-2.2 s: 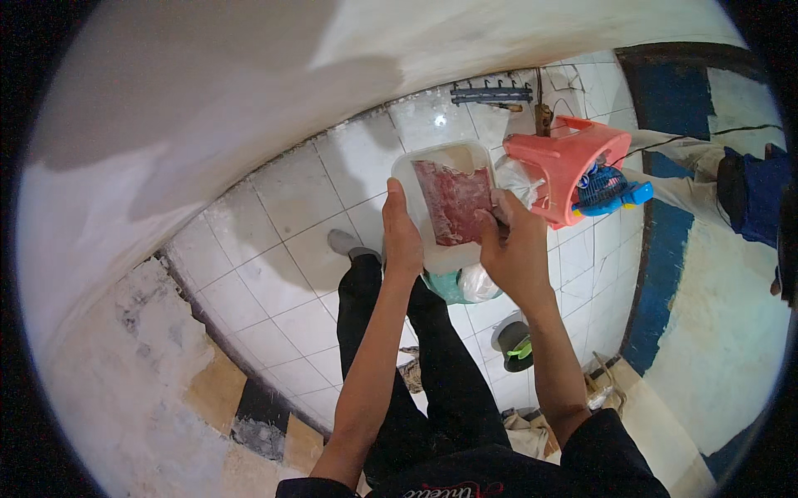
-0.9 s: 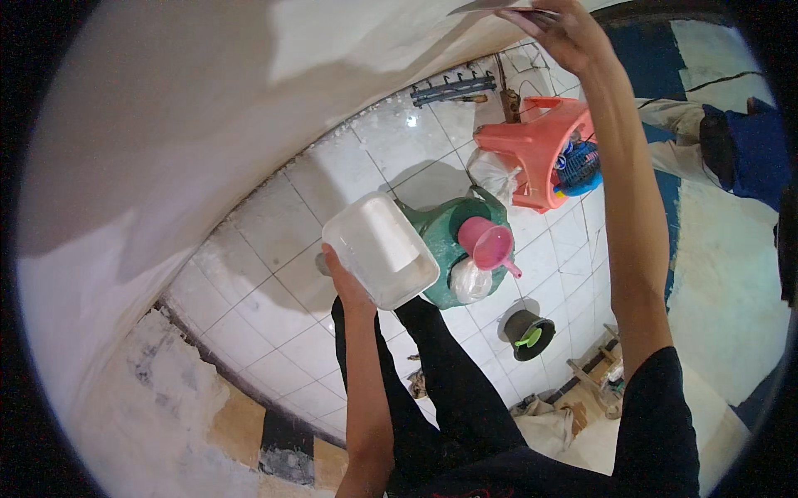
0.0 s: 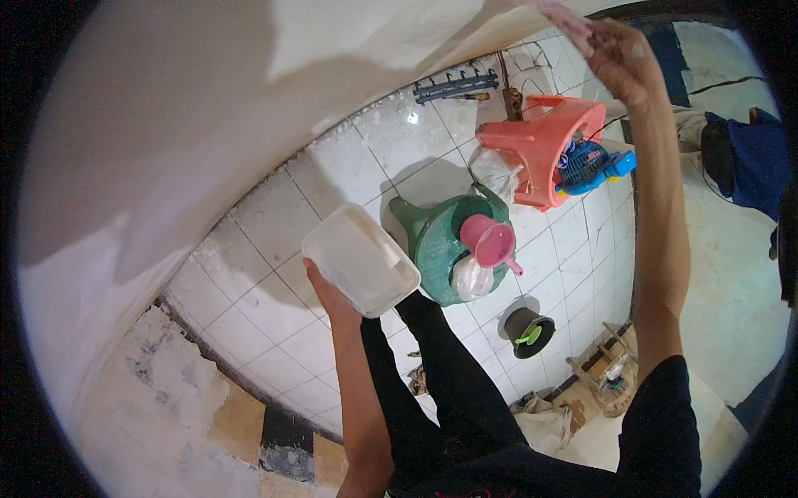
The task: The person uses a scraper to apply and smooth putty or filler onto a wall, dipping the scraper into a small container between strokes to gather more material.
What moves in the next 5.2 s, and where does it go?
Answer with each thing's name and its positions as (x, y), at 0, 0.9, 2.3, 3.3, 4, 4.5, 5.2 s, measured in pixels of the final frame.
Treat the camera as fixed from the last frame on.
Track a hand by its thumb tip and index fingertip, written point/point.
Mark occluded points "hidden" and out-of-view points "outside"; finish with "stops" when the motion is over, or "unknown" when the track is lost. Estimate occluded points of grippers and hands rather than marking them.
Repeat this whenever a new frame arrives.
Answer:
white plastic putty container: (360, 260) (367, 277) (366, 275) (370, 270) (362, 291) (365, 298) (372, 291)
red plastic scraper: (561, 17) (506, 32) (529, 57) hidden (426, 31) (482, 56) (669, 25)
left hand: (303, 262)/(328, 241) (320, 271)/(339, 254) (320, 272)/(336, 255) (322, 265)/(340, 251) (311, 287)/(328, 263) (313, 294)/(334, 276) (316, 283)/(337, 261)
right hand: (586, 20)/(565, 11) (531, 22)/(514, 24) (532, 63)/(522, 55) outside (442, 76)/(449, 44) (498, 40)/(486, 38) (671, 11)/(665, 1)

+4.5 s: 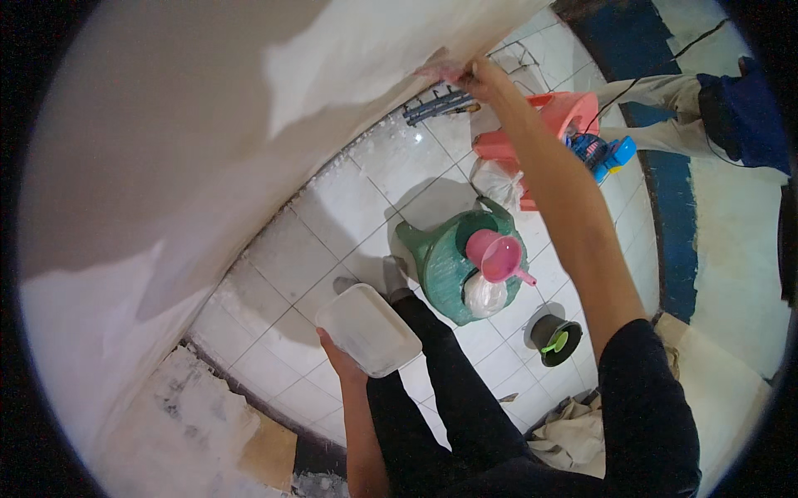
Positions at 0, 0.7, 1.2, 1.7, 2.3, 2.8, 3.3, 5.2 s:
white plastic putty container: (368, 330) (369, 324) (337, 388) (318, 425) (303, 443) (309, 446) (302, 462) outside
red plastic scraper: (446, 71) outside (448, 38) hidden hidden (422, 75) outside outside
left hand: (316, 332)/(336, 311) (313, 322)/(334, 298) (275, 395)/(296, 359) (252, 442)/(263, 397) (241, 464)/(248, 415) (234, 469)/(248, 415) (249, 487)/(251, 441) outside/(350, 489)
right hand: (459, 51)/(447, 52) outside (485, 134)/(468, 98) (572, 114)/outside unknown

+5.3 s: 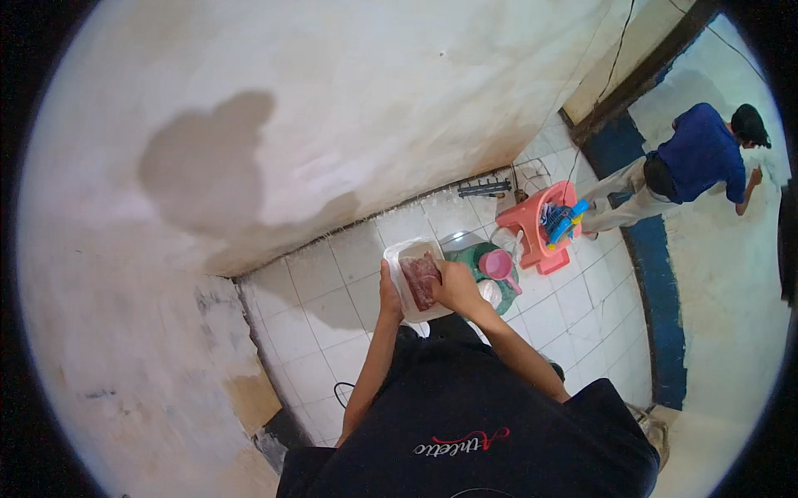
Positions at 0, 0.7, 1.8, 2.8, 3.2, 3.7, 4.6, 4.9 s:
white plastic putty container: (416, 279) (412, 268) (419, 203) (354, 235) (350, 235) (343, 241) (350, 239) (344, 246)
red plastic scraper: (421, 280) (413, 267) (435, 191) (434, 117) (429, 159) (427, 132) (421, 144) (429, 108)
left hand: (381, 261)/(405, 253) (375, 253)/(400, 244) (382, 192)/(399, 189) (318, 238)/(333, 228) (312, 237)/(326, 226) (306, 245)/(320, 232) (315, 240)/(325, 227) (311, 247)/(321, 232)
right hand: (431, 277)/(439, 275) (428, 265)/(434, 260) (446, 189)/(444, 192) (449, 114)/(442, 114) (432, 158)/(426, 155) (436, 126)/(429, 127) (427, 142)/(423, 141) (448, 107)/(440, 107)

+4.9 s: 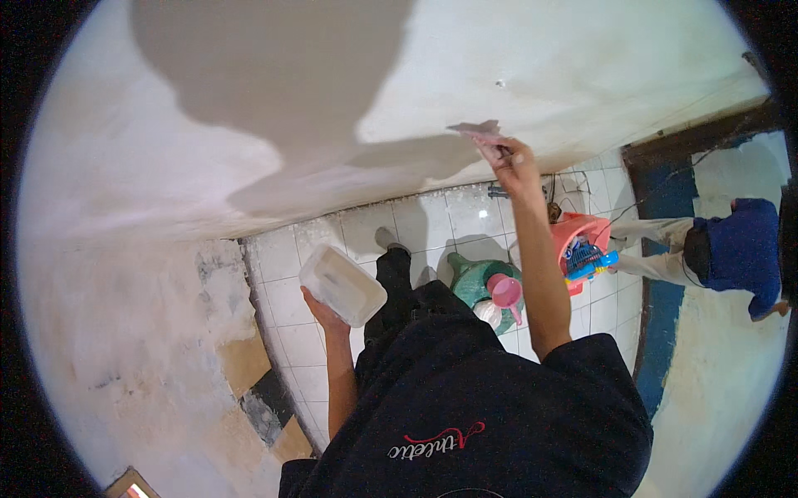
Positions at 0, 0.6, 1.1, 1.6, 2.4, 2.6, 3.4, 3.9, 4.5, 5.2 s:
white plastic putty container: (342, 285) (347, 276) (339, 290) (332, 293) (339, 288) (340, 286) (331, 299) (327, 295) (329, 283) (360, 283)
red plastic scraper: (480, 134) (506, 161) (518, 146) (479, 152) (493, 169) (468, 174) (508, 166) (530, 144) (508, 137) (489, 152)
left hand: (305, 284)/(320, 262) (302, 284)/(319, 263) (300, 293)/(315, 274) (296, 296)/(311, 275) (302, 288)/(318, 269) (301, 289)/(317, 269) (296, 302)/(310, 279) (291, 300)/(306, 280) (292, 284)/(308, 263) (319, 280)/(336, 260)
right hand: (504, 140)/(494, 137) (503, 163)/(499, 161) (532, 159)/(524, 152) (493, 150)/(485, 148) (505, 173)/(497, 168) (473, 171)/(464, 167) (517, 170)/(512, 162) (541, 156)/(536, 148) (528, 132)/(522, 128) (502, 150)/(494, 147)

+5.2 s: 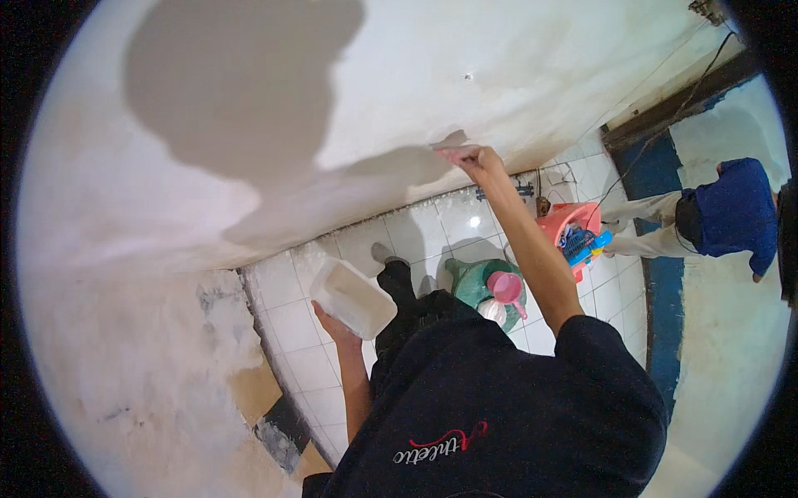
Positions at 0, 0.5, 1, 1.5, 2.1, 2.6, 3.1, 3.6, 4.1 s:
white plastic putty container: (353, 299) (366, 282) (400, 250) (406, 249) (384, 241) (382, 245) (395, 231) (388, 251) (358, 271)
red plastic scraper: (454, 153) (487, 145) (413, 244) (410, 250) (415, 233) (436, 185) (486, 142) (531, 48) (513, 125)
left hand: (313, 302)/(327, 281) (323, 282)/(345, 260) (352, 244)/(383, 226) (359, 240)/(384, 231) (341, 241)/(366, 223) (337, 243)/(360, 222) (347, 229)/(373, 209) (345, 246)/(368, 224) (317, 273)/(334, 251)
right hand: (465, 149)/(457, 148) (510, 169)/(500, 158) (427, 242)/(432, 233) (432, 236)/(427, 229) (445, 240)/(433, 224) (463, 202)/(448, 187) (509, 144)/(497, 138) (566, 31)/(550, 37) (534, 121)/(520, 120)

